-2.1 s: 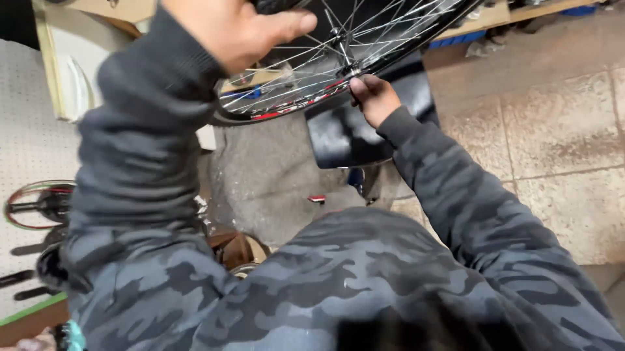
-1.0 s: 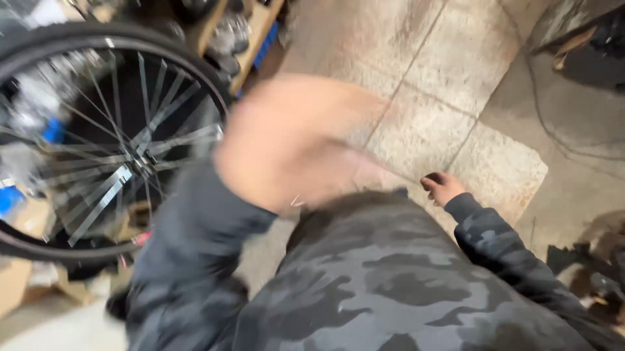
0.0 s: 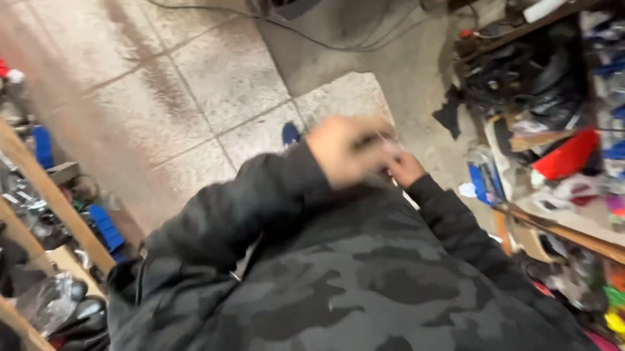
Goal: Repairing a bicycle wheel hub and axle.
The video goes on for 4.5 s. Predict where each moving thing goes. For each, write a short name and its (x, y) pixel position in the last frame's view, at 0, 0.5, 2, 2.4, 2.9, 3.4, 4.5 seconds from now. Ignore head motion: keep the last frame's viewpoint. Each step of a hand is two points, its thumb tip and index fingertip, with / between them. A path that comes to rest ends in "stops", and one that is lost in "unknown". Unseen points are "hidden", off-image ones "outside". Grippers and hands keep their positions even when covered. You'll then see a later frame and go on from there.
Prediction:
left hand: (391, 151)/(392, 137) (433, 36)/(435, 13) (420, 53)/(428, 66) outside outside outside outside
right hand: (384, 139)/(379, 142) outside/(403, 14) outside outside outside outside outside

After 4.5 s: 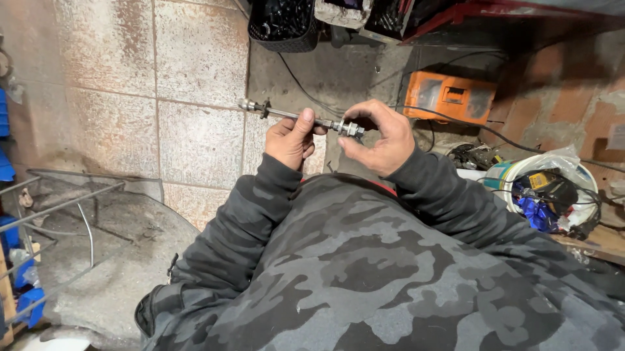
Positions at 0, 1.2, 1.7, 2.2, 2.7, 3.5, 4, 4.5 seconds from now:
steel axle with cones and nuts: (301, 118) (309, 100) (344, 82) (341, 93) (350, 73) (321, 19) (336, 64) (339, 68)
narrow cardboard box of axles and tools: (389, 20) (389, 20) (389, 20) (389, 20) (389, 20) (381, 37) (385, 37) (386, 32)
left hand: (306, 112)/(318, 125) (332, 98)/(331, 92) (379, 69)/(375, 70) (351, 83)/(339, 97) (355, 76)/(347, 79) (329, 30)/(326, 38) (340, 70)/(337, 76) (344, 75)/(338, 79)
right hand: (344, 140)/(349, 117) (363, 108)/(360, 89) (404, 88)/(396, 71) (371, 110)/(368, 105) (379, 52)/(384, 47) (368, 65)/(373, 64) (369, 74)/(370, 69) (379, 55)/(384, 38)

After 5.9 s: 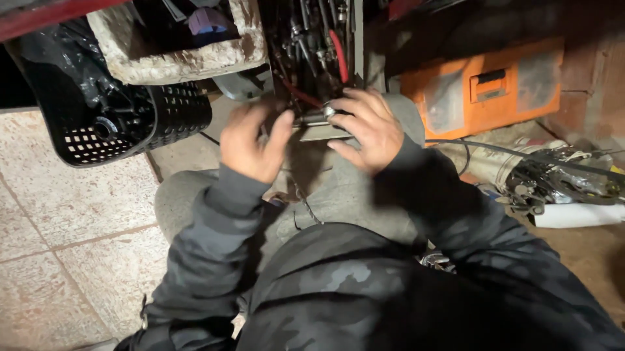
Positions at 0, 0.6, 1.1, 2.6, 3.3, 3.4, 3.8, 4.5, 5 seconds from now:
narrow cardboard box of axles and tools: (314, 64) hidden hidden (288, 55) (292, 11) (288, 0) hidden hidden hidden
white foam box of parts: (181, 37) (181, 37) (181, 37) (181, 37) (181, 37) (181, 37) (200, 47) (191, 73) (196, 95)
black training wheel with pale bracket: hidden hidden hidden (181, 5) (181, 5) (181, 5) (181, 5) (181, 5) (201, 78)
left hand: (288, 115)/(279, 102) (264, 154)/(261, 150) (262, 159)/(260, 154) (287, 159)/(282, 152) (206, 121)/(181, 99) (153, 86)/(106, 61) (162, 64)/(144, 69) (189, 140)/(170, 143) (186, 145)/(166, 146)

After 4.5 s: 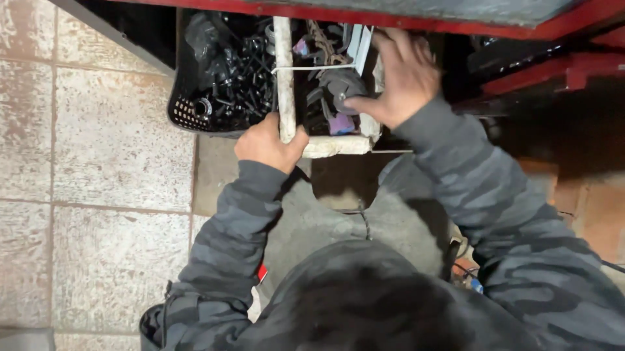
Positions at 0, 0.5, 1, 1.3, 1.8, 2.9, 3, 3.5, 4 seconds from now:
white foam box of parts: (327, 86) (316, 102) (316, 95) (313, 100) (322, 102) (320, 96) stops
black training wheel with pale bracket: (344, 91) (329, 92) (336, 123) (409, 125) (383, 152) (368, 178) (368, 175) (370, 177) (363, 184)
black training wheel with dark bracket: hidden hidden (300, 60) (300, 60) (300, 60) (290, 98) (285, 96) (296, 102) (306, 107)
rusty chain: (320, 41) (320, 41) (320, 41) (390, 66) (368, 105) (365, 132) (364, 128) (369, 130) (361, 140)
left hand: (302, 130)/(282, 129) (294, 134)/(277, 130) (289, 137)/(274, 127) (286, 140)/(270, 125) (290, 142)/(269, 123) (286, 126)/(286, 110) (287, 126)/(286, 112) (322, 91)/(305, 70) (311, 60)/(285, 54)
right hand: (350, 107)/(377, 39) (332, 102)/(316, 58) (331, 136)/(328, 111) (391, 126)/(411, 112) (373, 155)/(389, 139) (358, 180)/(368, 167) (360, 180)/(371, 168) (361, 180)/(373, 168) (355, 185)/(365, 176)

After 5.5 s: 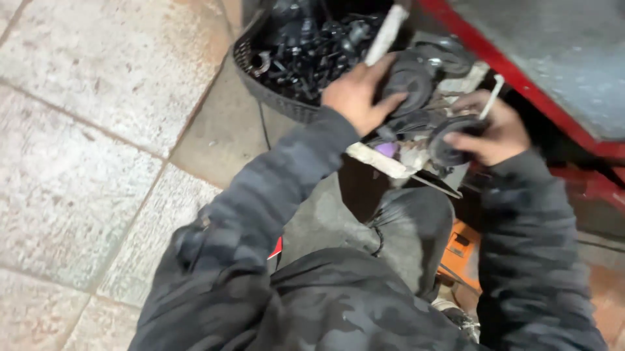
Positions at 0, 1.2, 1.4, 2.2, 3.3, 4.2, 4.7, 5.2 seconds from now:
white foam box of parts: (415, 105) (413, 83) (411, 61) (408, 67) hidden hidden hidden hidden
left hand: (406, 94)/(394, 55) (406, 140)/(390, 137) (422, 100)/(407, 99) (337, 241)/(333, 237) outside outside outside outside
right hand: (449, 143)/(460, 113) (494, 72)/(494, 62) (471, 45)/(466, 40) (442, 230)/(451, 213) outside outside outside outside

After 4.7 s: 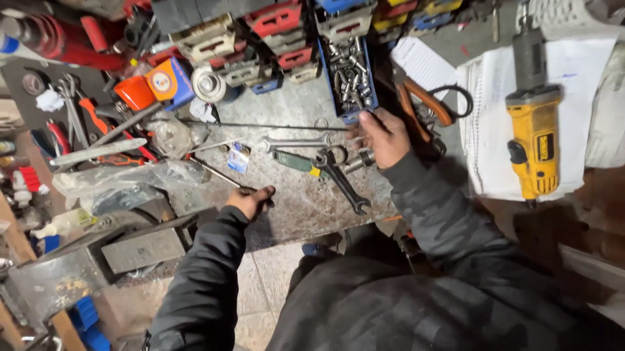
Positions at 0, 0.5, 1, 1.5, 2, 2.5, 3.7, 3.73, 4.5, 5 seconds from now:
red drawer bin of metal parts with white disc: hidden hidden hidden (341, 35) (349, 72) (352, 62) hidden hidden hidden hidden
red drawer bin of nuts and washers: hidden hidden hidden hidden hidden hidden (397, 53) (398, 53) (311, 200) (280, 214)
left hand: (271, 189)/(268, 206) (271, 189)/(264, 208) (270, 188)/(265, 206) (270, 189)/(265, 207) (271, 190)/(267, 207) (271, 190)/(265, 209) (270, 190)/(261, 209) (270, 190)/(262, 209) (270, 185)/(269, 202) (257, 228)/(253, 230)
right hand: (363, 115)/(356, 120) (359, 120)/(355, 121) (344, 67)/(330, 77) (343, 38)/(336, 46) (369, 111)/(361, 109) (369, 103)/(360, 98) (418, 92)/(395, 92) (420, 88)/(395, 90) (335, 223)/(331, 213) (298, 244)/(303, 232)

